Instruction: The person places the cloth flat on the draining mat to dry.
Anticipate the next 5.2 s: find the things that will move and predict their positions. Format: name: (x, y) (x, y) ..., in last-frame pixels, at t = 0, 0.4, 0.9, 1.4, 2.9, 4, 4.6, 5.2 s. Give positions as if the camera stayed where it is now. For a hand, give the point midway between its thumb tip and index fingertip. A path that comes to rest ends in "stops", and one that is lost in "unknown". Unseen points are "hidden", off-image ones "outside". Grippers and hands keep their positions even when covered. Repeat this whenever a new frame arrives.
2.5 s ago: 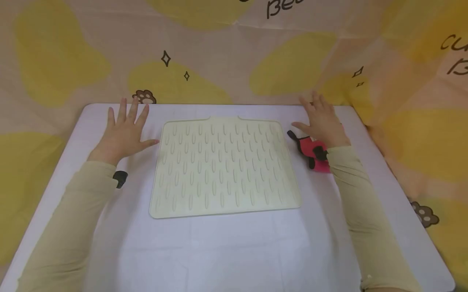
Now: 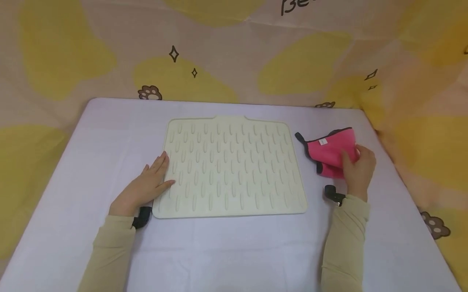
pink cloth with black trim: (333, 152) (332, 153) (331, 151) (328, 148) (323, 143) (313, 141) (304, 140) (297, 139)
right hand: (349, 149) (352, 155) (350, 155) (346, 150) (339, 142) (332, 139) (324, 138) (318, 139)

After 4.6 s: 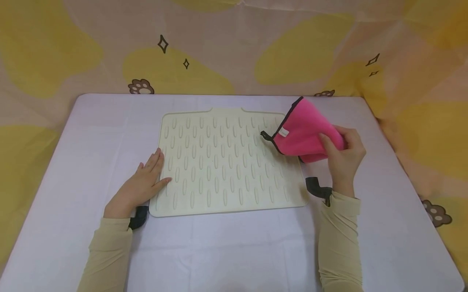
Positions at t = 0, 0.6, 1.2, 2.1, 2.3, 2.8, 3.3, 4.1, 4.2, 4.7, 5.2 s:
pink cloth with black trim: (305, 132) (298, 132) (292, 132) (285, 134) (282, 135) (278, 136) (269, 141) (264, 143) (262, 143) (257, 147) (253, 149)
right hand: (326, 130) (319, 131) (315, 132) (307, 132) (303, 133) (297, 135) (288, 137) (284, 140) (284, 140) (279, 143) (277, 145)

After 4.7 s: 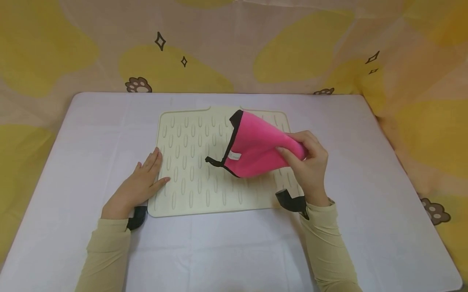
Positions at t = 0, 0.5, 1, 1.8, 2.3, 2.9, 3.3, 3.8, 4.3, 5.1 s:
pink cloth with black trim: (257, 146) (253, 148) (244, 152) (238, 152) (238, 152) (237, 154) (241, 154) (241, 155) (240, 154) (237, 152)
right hand: (279, 142) (276, 144) (258, 149) (245, 155) (240, 159) (248, 154) (265, 137) (259, 137) (255, 141) (258, 147)

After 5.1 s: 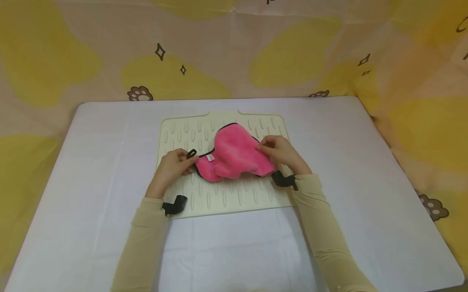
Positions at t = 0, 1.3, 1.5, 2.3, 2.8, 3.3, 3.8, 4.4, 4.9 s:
pink cloth with black trim: (235, 154) (229, 157) (230, 157) (228, 156) (226, 153) (226, 159) stops
left hand: (191, 160) (184, 161) (184, 159) (186, 156) (174, 146) (177, 155) (173, 154) (165, 149) (171, 156)
right hand: (256, 149) (257, 147) (257, 149) (254, 153) (261, 145) (258, 147) (266, 143) stops

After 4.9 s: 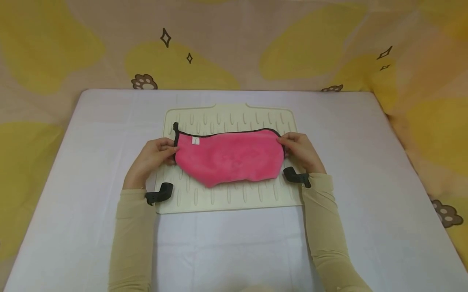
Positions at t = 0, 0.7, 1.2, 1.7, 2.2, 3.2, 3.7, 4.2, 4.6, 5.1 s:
pink cloth with black trim: (230, 157) (233, 150) (232, 142) (230, 134) (231, 136) (232, 138) (232, 136) stops
left hand: (175, 150) (176, 133) (174, 126) (174, 119) (176, 124) (180, 143) (179, 141) (178, 140) (186, 155) (184, 149)
right hand: (275, 141) (278, 133) (276, 124) (273, 119) (274, 122) (277, 157) (277, 155) (283, 149) (280, 156) (282, 153)

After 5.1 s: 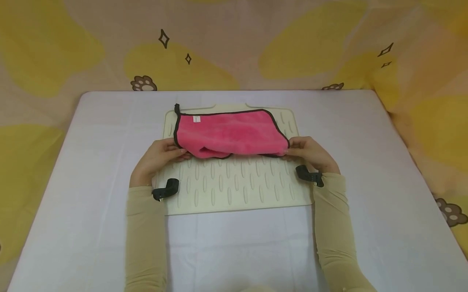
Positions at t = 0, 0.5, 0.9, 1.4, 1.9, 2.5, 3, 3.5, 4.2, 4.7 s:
left hand: (183, 150) (181, 154) (183, 154) (172, 153) (175, 159) (172, 153) (170, 150) (169, 147) (176, 149) (173, 146)
right hand: (282, 153) (282, 153) (280, 155) (284, 150) (281, 157) (283, 147) (285, 145) (286, 140) (283, 144) (286, 139)

